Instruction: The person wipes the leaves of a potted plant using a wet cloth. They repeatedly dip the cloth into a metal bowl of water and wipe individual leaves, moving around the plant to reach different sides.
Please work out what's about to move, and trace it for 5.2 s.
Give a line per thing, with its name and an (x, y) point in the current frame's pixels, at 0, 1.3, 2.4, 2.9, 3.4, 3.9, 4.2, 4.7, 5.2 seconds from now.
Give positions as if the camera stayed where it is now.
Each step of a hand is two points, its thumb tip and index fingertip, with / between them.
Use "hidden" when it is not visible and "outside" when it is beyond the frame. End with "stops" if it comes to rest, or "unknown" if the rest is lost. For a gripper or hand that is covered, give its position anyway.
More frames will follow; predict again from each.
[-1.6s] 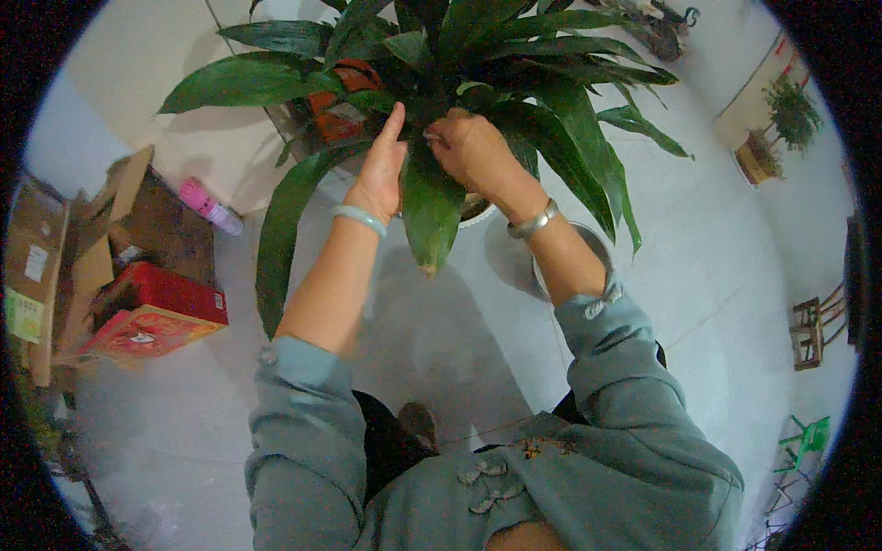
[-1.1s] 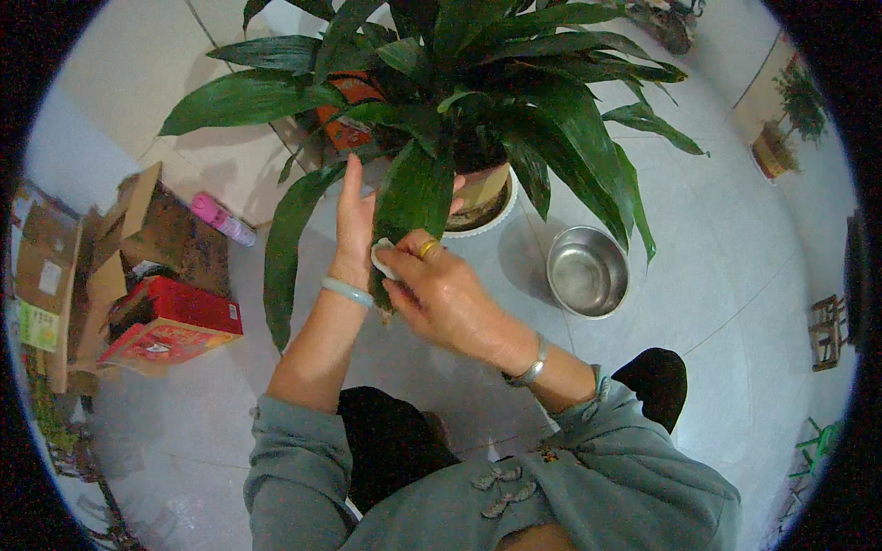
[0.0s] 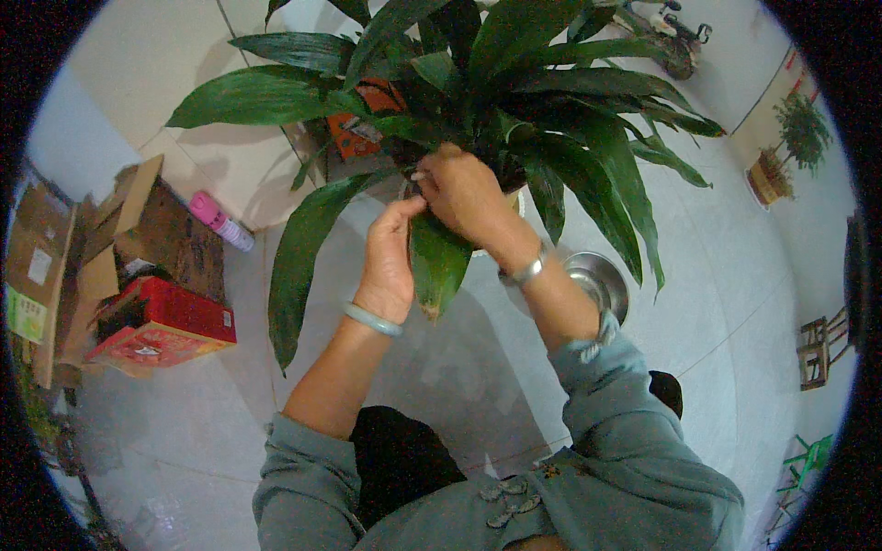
small white cloth: (418, 176) (419, 273) (547, 265) (564, 300) (571, 308) (578, 293) (570, 306) (562, 317) (560, 300)
left hand: (417, 200)/(438, 193) (429, 208)/(441, 196) (413, 183)/(443, 176) (395, 234)/(413, 233) (405, 228)/(411, 228) (441, 171)/(429, 150) (440, 144)/(433, 131) (456, 132)/(449, 123) (438, 134)/(432, 127)
right hand: (427, 182)/(429, 176) (431, 301)/(422, 282) (551, 261)/(548, 256) (562, 299)/(566, 297) (580, 285)/(575, 282) (574, 290)/(576, 287) (569, 308)/(573, 300) (562, 315)/(565, 304) (569, 291)/(565, 289)

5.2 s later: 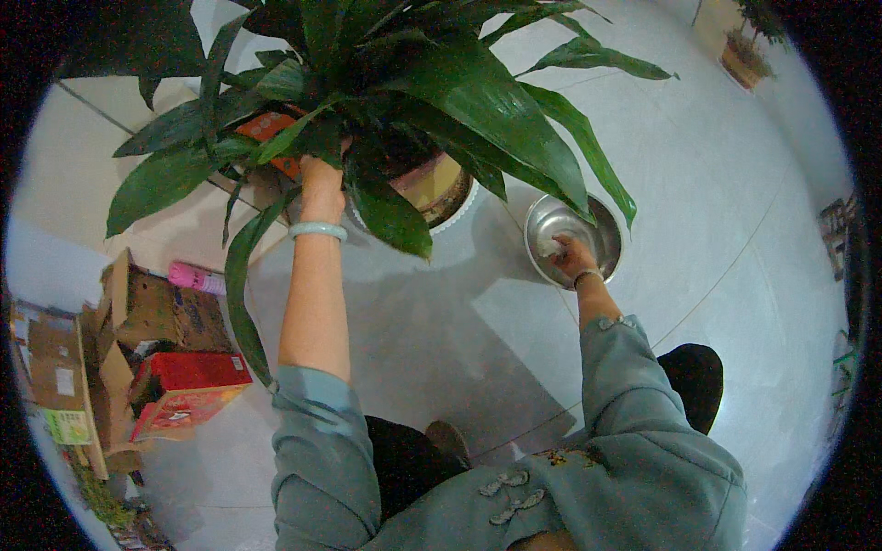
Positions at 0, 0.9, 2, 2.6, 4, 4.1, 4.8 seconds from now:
small white cloth: (551, 248) (571, 235) (298, 173) (314, 173) (248, 303) (242, 313) (195, 266)
left hand: (336, 132)/(334, 127) (305, 143)/(317, 146) (257, 277)/(275, 256) (280, 263)/(294, 240) (224, 240)/(286, 226) (228, 240)/(292, 232) (161, 333)/(211, 293)
right hand: (557, 236)/(554, 235) (567, 222)/(566, 226) (292, 175)/(295, 161) (318, 176)/(314, 170) (296, 338)/(261, 315) (293, 361)/(252, 339) (254, 311)/(207, 281)

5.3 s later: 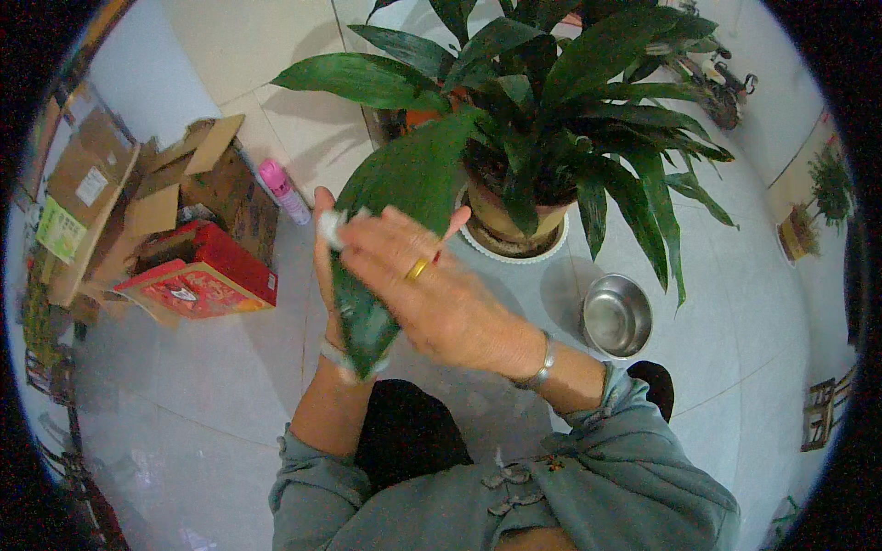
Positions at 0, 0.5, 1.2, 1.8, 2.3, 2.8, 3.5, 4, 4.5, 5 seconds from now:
small white cloth: (333, 227) (361, 227) (426, 181) (361, 235) (449, 150) (352, 177) (467, 164) (407, 194) (319, 220) (383, 274)
left hand: (316, 197)/(401, 175) (307, 224)/(344, 212) (303, 311)/(314, 309) (313, 276)/(327, 252) (373, 211)/(390, 185) (333, 187)/(365, 167) (336, 191)/(353, 165) (334, 197)/(349, 174) (275, 224)/(294, 210) (283, 229)/(309, 207)
right hand: (382, 309)/(350, 267) (443, 281)/(408, 245) (469, 205)/(439, 180) (404, 270)/(375, 238) (472, 165)/(461, 147) (390, 202)/(365, 182) (477, 149)/(471, 147) (405, 171)/(401, 172) (327, 199)/(324, 209) (390, 260)/(380, 260)

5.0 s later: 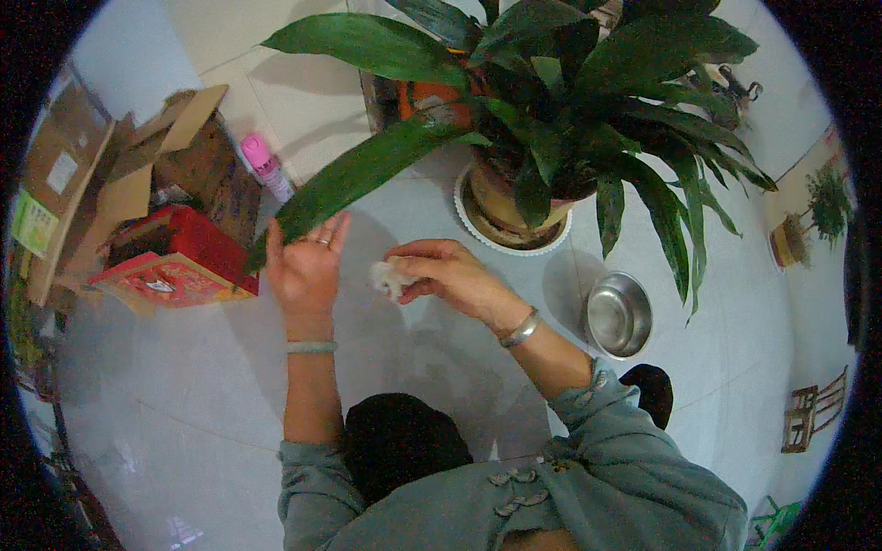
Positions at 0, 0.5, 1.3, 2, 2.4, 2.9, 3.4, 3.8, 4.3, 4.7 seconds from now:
small white cloth: (390, 277) (515, 271) (598, 326) (580, 332) (584, 329) hidden hidden hidden (719, 305) (783, 230)
left hand: (272, 222)/(302, 195) (390, 232)/(421, 223) (555, 248)/(560, 258) (627, 224)/(633, 234) (644, 213)/(653, 226) (631, 273)/(632, 288) (645, 338)/(648, 348) (658, 361)/(662, 365) (671, 283)/(672, 291) (496, 6)/(515, 24)
right hand: (400, 262)/(386, 260) (531, 264)/(516, 258) (591, 322)/(595, 317) (583, 322)/(580, 321) (583, 331)/(587, 320) (576, 323)/(576, 321) (610, 309)/(600, 313) (629, 294)/(626, 303) (730, 277)/(713, 281) (795, 238)/(765, 221)

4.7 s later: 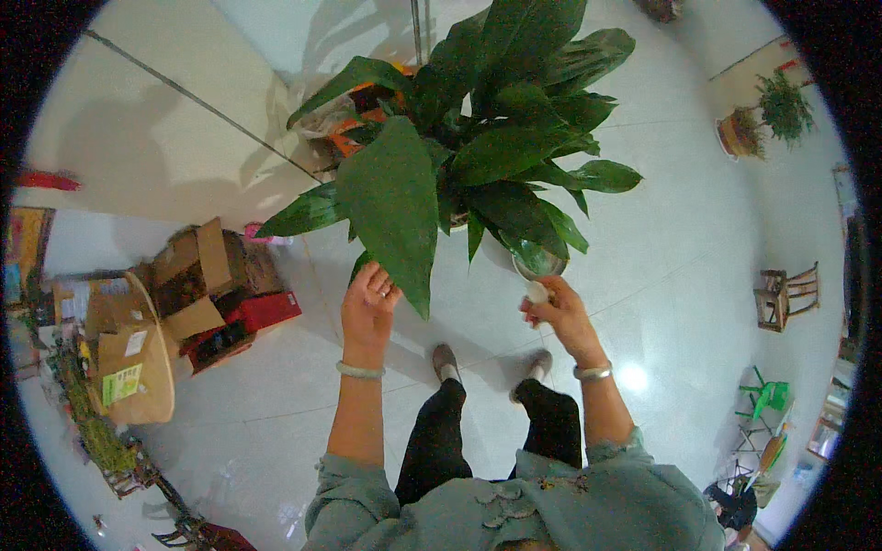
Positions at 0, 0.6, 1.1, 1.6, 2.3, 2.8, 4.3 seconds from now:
small white cloth: (536, 293) (487, 156) (368, 137) (392, 172) (367, 151) (402, 178) (310, 261)
left hand: (367, 269)/(376, 272) (341, 188)/(372, 172) (365, 176)/(401, 153) (372, 176)/(400, 162) (405, 184)/(408, 181) (393, 186)/(402, 183) (351, 226)/(361, 209)
right hand: (533, 305)/(531, 283) (495, 156)/(492, 145) (372, 133)/(370, 133) (401, 166)/(399, 166) (373, 147)/(370, 144) (412, 170)/(411, 171) (324, 270)/(312, 257)

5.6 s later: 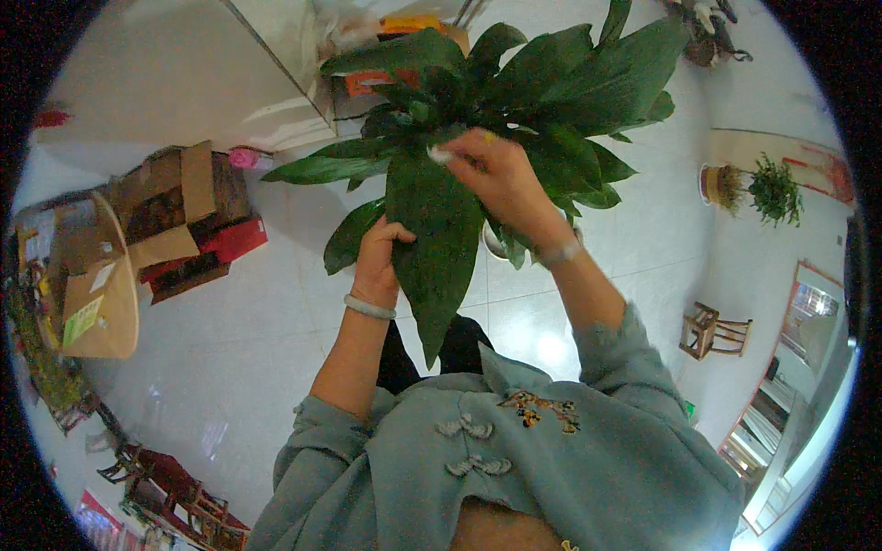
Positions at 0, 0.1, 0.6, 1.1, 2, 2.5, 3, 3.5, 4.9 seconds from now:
small white cloth: (440, 153) (428, 144) (413, 223) (379, 289) (379, 190) (452, 238) (516, 242) (501, 163) (440, 169)
left hand: (409, 232)/(411, 212) (409, 230)/(414, 207) (380, 216)/(414, 202) (371, 197)/(416, 176) (360, 182)/(400, 159) (357, 172)/(386, 159) (431, 153)/(418, 131) (425, 168)/(423, 152) (423, 174)/(428, 162)
right hand: (453, 164)/(447, 155) (439, 147)/(436, 142) (428, 241)/(419, 222) (404, 320)/(382, 291) (393, 206)/(385, 194) (470, 245)/(456, 234) (533, 244)/(522, 235) (511, 174)/(504, 169) (440, 189)/(444, 171)

